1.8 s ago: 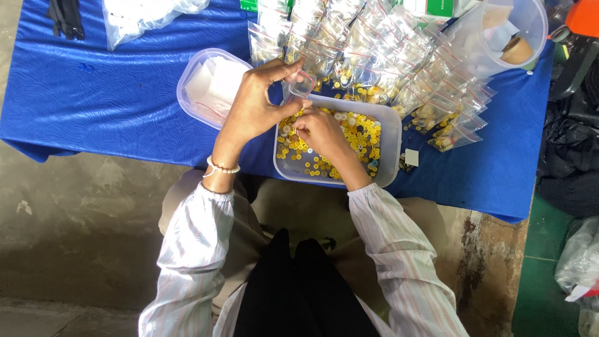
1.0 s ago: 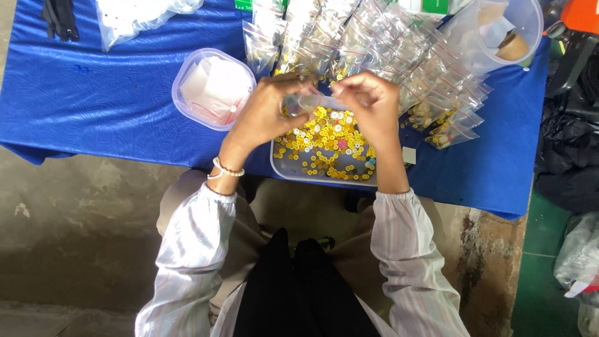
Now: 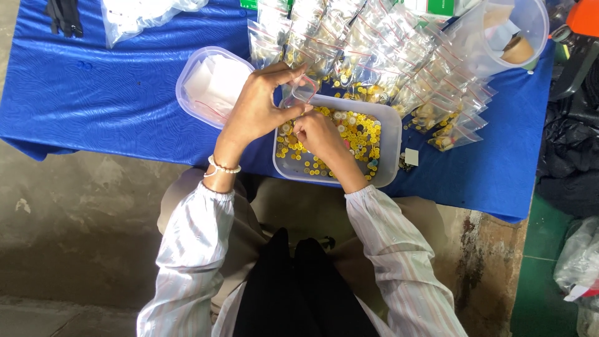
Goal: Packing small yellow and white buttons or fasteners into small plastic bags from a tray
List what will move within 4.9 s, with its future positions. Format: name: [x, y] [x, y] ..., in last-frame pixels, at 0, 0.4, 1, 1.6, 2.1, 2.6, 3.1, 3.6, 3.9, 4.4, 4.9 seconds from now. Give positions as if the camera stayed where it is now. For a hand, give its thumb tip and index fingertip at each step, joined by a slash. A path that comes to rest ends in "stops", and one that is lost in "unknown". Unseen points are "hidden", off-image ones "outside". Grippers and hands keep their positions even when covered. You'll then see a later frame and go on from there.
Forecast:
small clear zip bag: [300, 92] [301, 92] [303, 93] [300, 100] [300, 90] [301, 101] [302, 97] [305, 104] stops
left hand: [307, 106]/[312, 66] [304, 108]/[309, 72] [306, 109]/[310, 76] [315, 112]/[321, 83] [303, 107]/[309, 67] [309, 112]/[320, 79] [311, 110]/[318, 76] [312, 115]/[319, 86] [318, 116]/[326, 86] stops
right hand: [305, 131]/[310, 140] [305, 137]/[308, 138] [312, 124]/[314, 118] [354, 86]/[352, 87] [294, 134]/[297, 137] [339, 83]/[345, 71] [316, 142]/[315, 142] [341, 109]/[336, 99] [345, 108]/[342, 105] [315, 153]/[318, 150] [308, 151]/[311, 143]

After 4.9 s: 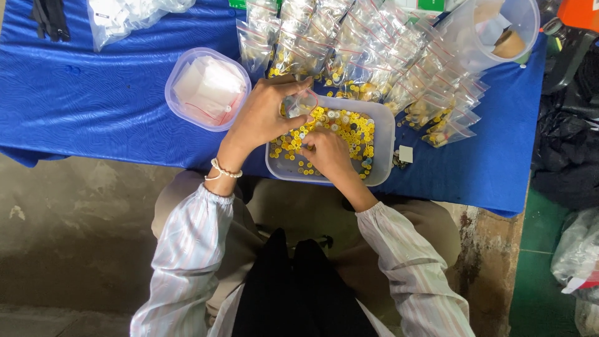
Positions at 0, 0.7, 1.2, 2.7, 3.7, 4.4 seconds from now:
small clear zip bag: [299, 104] [308, 111] [301, 102] [301, 99] [302, 100] [311, 112]
left hand: [306, 117]/[315, 83] [314, 123]/[320, 99] [307, 115]/[315, 82] [306, 112]/[314, 79] [307, 114]/[316, 81] [315, 124]/[322, 100]
right hand: [302, 151]/[304, 143] [335, 95]/[336, 92] [308, 136]/[307, 139] [315, 121]/[311, 121] [311, 128]/[312, 128] [329, 99]/[326, 95]

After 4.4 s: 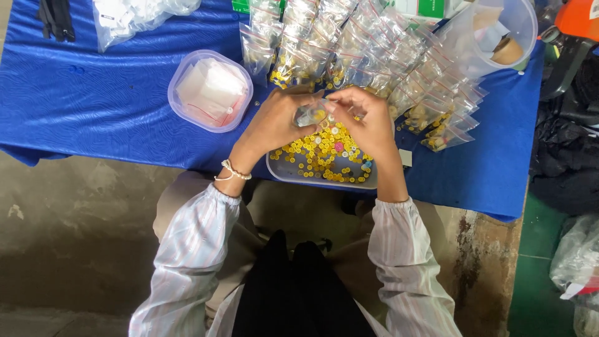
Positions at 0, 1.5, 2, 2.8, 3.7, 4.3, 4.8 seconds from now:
small clear zip bag: [312, 114] [304, 103] [304, 103] [301, 98] [308, 108] [318, 114] [334, 121]
left hand: [315, 126]/[323, 102] [308, 115]/[314, 87] [310, 117]/[316, 86] [305, 111]/[313, 76] [315, 117]/[325, 86] [325, 127]/[333, 97] [336, 134]/[343, 114]
right hand: [330, 102]/[327, 97] [307, 135]/[310, 133] [314, 126]/[318, 121] [303, 124]/[308, 132] [346, 97]/[344, 95] [358, 129]/[355, 125] [369, 119]/[367, 108]

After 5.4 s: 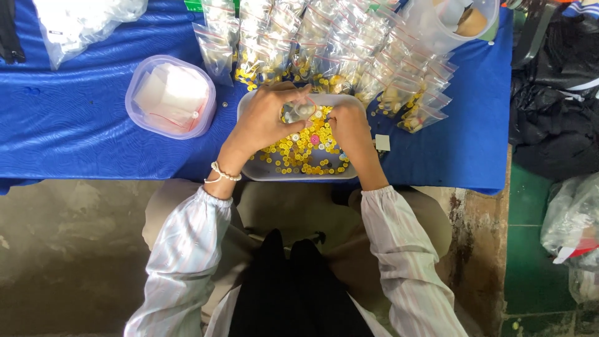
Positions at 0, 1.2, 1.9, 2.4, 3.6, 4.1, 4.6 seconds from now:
right hand: [332, 117]/[331, 119] [337, 117]/[335, 116] [345, 130]/[336, 136] [337, 145]/[339, 152] [339, 132]/[342, 133] [351, 117]/[355, 109] [341, 153]/[343, 162]

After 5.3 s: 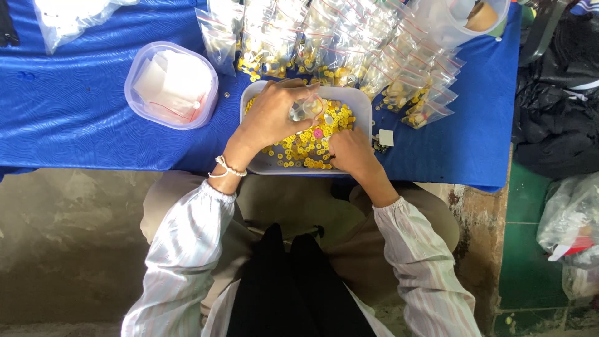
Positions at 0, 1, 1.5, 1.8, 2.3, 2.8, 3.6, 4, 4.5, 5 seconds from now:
right hand: [331, 160]/[339, 159] [326, 109]/[323, 100] [331, 127]/[325, 126] [339, 123]/[328, 121] [332, 127]/[334, 124] [331, 128]/[329, 125] [334, 102]/[335, 95] [327, 118]/[320, 102] [334, 119]/[321, 119] [333, 126]/[323, 130]

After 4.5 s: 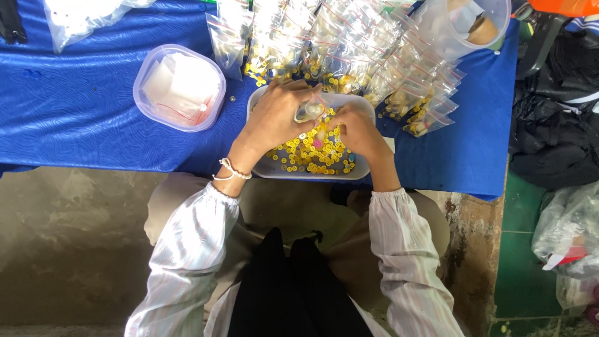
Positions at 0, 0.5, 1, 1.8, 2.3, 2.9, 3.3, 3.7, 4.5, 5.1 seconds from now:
left hand: [311, 122]/[320, 98] [312, 122]/[317, 100] [312, 123]/[318, 100] [312, 122]/[318, 102] [307, 116]/[318, 88] [305, 117]/[315, 86] [305, 116]/[316, 86] [304, 115]/[315, 84] [304, 116]/[315, 84] [306, 118]/[315, 91]
right hand: [339, 125]/[326, 125] [337, 133]/[327, 136] [334, 127]/[323, 125] [323, 130]/[320, 130] [329, 127]/[325, 125] [320, 122]/[317, 123] [322, 124]/[320, 122] [330, 123]/[327, 120] [335, 117]/[329, 111] [325, 118]/[325, 118]

